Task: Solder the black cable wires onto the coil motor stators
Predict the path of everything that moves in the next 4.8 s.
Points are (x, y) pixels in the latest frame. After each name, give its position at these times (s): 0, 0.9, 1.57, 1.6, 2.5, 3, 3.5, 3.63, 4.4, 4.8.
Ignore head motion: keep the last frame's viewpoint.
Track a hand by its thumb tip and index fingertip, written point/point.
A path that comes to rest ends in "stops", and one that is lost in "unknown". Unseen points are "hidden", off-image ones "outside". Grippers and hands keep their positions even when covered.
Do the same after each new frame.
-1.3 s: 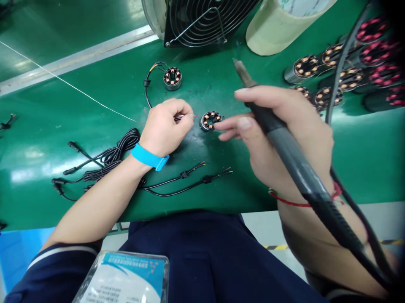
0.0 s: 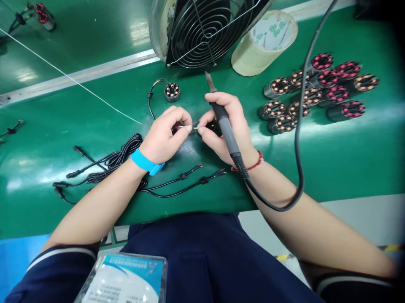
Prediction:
soldering iron: (225, 126) (275, 175) (272, 174) (275, 174) (220, 136) (219, 132) (223, 132) (225, 131) (222, 134) (219, 132)
solder wire: (82, 86) (102, 102) (110, 105) (110, 105) (104, 100) (94, 100) (93, 100) (93, 100) (98, 89) (99, 90)
bundled black cable: (114, 164) (118, 161) (120, 159) (120, 159) (119, 160) stops
right hand: (195, 131)/(204, 100) (235, 159)/(240, 145) (235, 163)/(245, 146) (235, 163)/(247, 145) (206, 134)/(194, 113) (204, 134)/(197, 112) (200, 135)/(199, 111) (200, 134)/(201, 110) (205, 135)/(198, 115) (203, 132)/(197, 111)

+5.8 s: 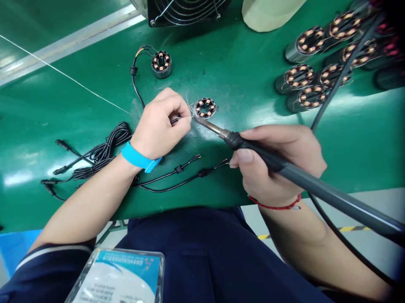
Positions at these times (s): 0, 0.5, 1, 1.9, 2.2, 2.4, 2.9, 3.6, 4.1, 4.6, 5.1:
soldering iron: (285, 170) (276, 157) (242, 118) (216, 116) (217, 115) (208, 119) (223, 106) (248, 113) (239, 103) (234, 109) (247, 105)
solder wire: (76, 82) (74, 81) (61, 75) (46, 100) (52, 103) (49, 105) outside (17, 73) outside hidden hidden
copper coil stator: (205, 109) (205, 109) (202, 110) (202, 118) (201, 117) (197, 117) (183, 107) (121, 61) outside outside outside
copper coil stator: (161, 64) (161, 64) (161, 64) (161, 64) (161, 64) (161, 64) (161, 64) (117, 44) outside outside outside
bundled black cable: (101, 155) (99, 156) (93, 158) (81, 160) (88, 160) (84, 161) (69, 167) (96, 130) (84, 100) (68, 62) hidden
bundled black cable: (117, 136) (117, 136) (117, 136) (117, 136) (117, 136) (117, 136) (117, 136) hidden hidden (60, 52) hidden
left hand: (183, 119)/(183, 125) (182, 119)/(184, 124) (181, 119)/(185, 123) (179, 114)/(174, 118) (185, 116)/(180, 122) (186, 114)/(180, 122) (165, 103)/(168, 110) (138, 69)/(128, 60) outside (110, 92)/(90, 86) unknown
right hand: (232, 153)/(240, 136) (228, 143)/(228, 121) (208, 120)/(195, 91) (200, 122)/(189, 87) (198, 124)/(190, 87) (195, 119)/(182, 93) (202, 110)/(200, 72) (222, 102)/(221, 64) (218, 94)/(213, 69) (209, 105)/(202, 82) (220, 94)/(214, 75)

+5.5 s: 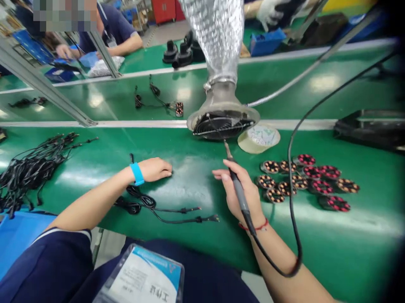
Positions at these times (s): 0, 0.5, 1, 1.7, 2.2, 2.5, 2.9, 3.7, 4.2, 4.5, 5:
soldering iron: (238, 187) (223, 190) (234, 191) (235, 188) (274, 193) (298, 194) (222, 193) (208, 190) (215, 189) stops
solder wire: hidden (145, 134) (89, 150) (99, 158) (119, 153) (132, 144) (126, 142) (136, 139) (136, 146) (136, 146) (140, 143)
copper coil stator: (266, 182) (266, 182) (266, 182) (266, 182) (266, 182) (266, 182) (212, 182) (198, 184) (202, 181) stops
bundled black cable: (142, 197) (142, 197) (142, 197) (129, 199) (122, 185) stops
left hand: (170, 173)/(167, 178) (193, 181)/(189, 187) (126, 191)/(126, 193) (144, 191)/(145, 186) (173, 208)/(171, 209) (178, 205)/(170, 205) (193, 176)/(191, 178) (190, 174)/(190, 177) (199, 183)/(188, 186) (192, 178)/(192, 181) (196, 174)/(190, 177)
right hand: (222, 176)/(221, 164) (210, 187)/(207, 173) (217, 184)/(218, 169) (218, 183)/(219, 168) (252, 181)/(253, 162) (280, 186)/(278, 170) (218, 191)/(208, 175) (197, 191)/(196, 173) (199, 189)/(202, 173) (200, 190)/(201, 173) (199, 189)/(205, 171)

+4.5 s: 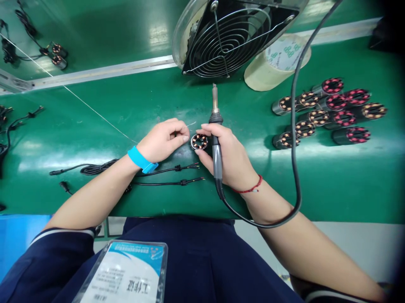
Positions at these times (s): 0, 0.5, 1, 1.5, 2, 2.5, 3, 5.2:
soldering iron: (216, 147) (220, 147) (216, 147) (214, 148) (213, 148) (226, 145) (234, 144) hidden
solder wire: (92, 109) (94, 99) (93, 100) (96, 106) (94, 101) (102, 88) (91, 108) (112, 120)
copper coil stator: (199, 141) (201, 141) (199, 144) (199, 143) (199, 143) (208, 139) stops
bundled black cable: (99, 168) (99, 168) (99, 168) (99, 168) (99, 168) (102, 167) (103, 168) (108, 167)
left hand: (186, 139)/(185, 143) (191, 132)/(183, 138) (188, 146)/(188, 152) (189, 140)/(186, 145) (190, 134)/(187, 140) (182, 168)/(183, 165) (195, 149)/(192, 155) (188, 138)/(188, 143)
right hand: (197, 151)/(198, 129) (196, 151)/(202, 127) (196, 150)/(198, 128) (199, 152)/(196, 129) (198, 153)/(195, 130) (213, 148)/(208, 124) (205, 147)/(216, 122) unknown

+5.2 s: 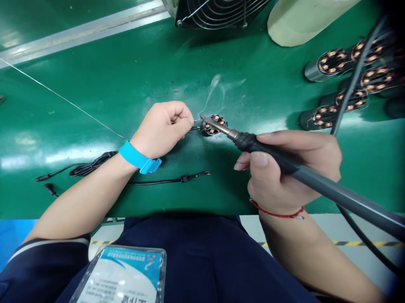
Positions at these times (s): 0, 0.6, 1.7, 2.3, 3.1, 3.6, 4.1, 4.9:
soldering iron: hidden (268, 140) (230, 121) (234, 122) (327, 168) (292, 184) (298, 182) (222, 126)
solder wire: (76, 106) (63, 99) (34, 63) (48, 70) (58, 74) (74, 88) (76, 88) (60, 81)
bundled black cable: (92, 166) (88, 168) (78, 173) (83, 171) (86, 169) (91, 167) (91, 167) (86, 169)

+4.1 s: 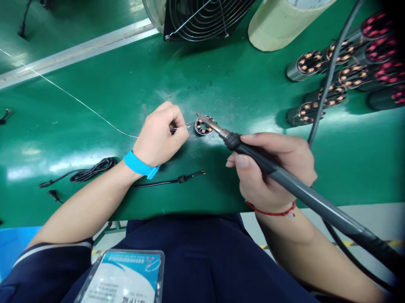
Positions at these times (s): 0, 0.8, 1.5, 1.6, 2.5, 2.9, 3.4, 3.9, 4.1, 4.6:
soldering iron: (282, 175) (213, 127) (248, 129) (276, 122) (302, 121) (223, 135) (225, 134) (231, 135) (222, 140) (224, 134)
solder wire: (79, 101) (65, 96) (31, 75) (41, 85) (50, 87) (42, 77) (48, 74) (50, 78) (57, 84) (67, 89)
bundled black cable: (94, 171) (89, 173) (86, 172) (85, 173) (87, 173) (85, 174) (86, 174) (85, 175) (87, 175) (89, 174)
left hand: (177, 128)/(178, 134) (177, 127)/(179, 132) (177, 127)/(178, 129) (177, 126)/(177, 129) (177, 125)/(177, 127) (179, 124)/(178, 128) (184, 129)/(183, 134) stops
right hand: (230, 159)/(236, 139) (199, 128)/(184, 103) (213, 121)/(212, 90) (226, 119)/(224, 94) (237, 117)/(235, 95) (197, 129)/(191, 114) (195, 128)/(192, 106) (201, 133)/(195, 110) (203, 135)/(191, 119) (204, 127)/(195, 107)

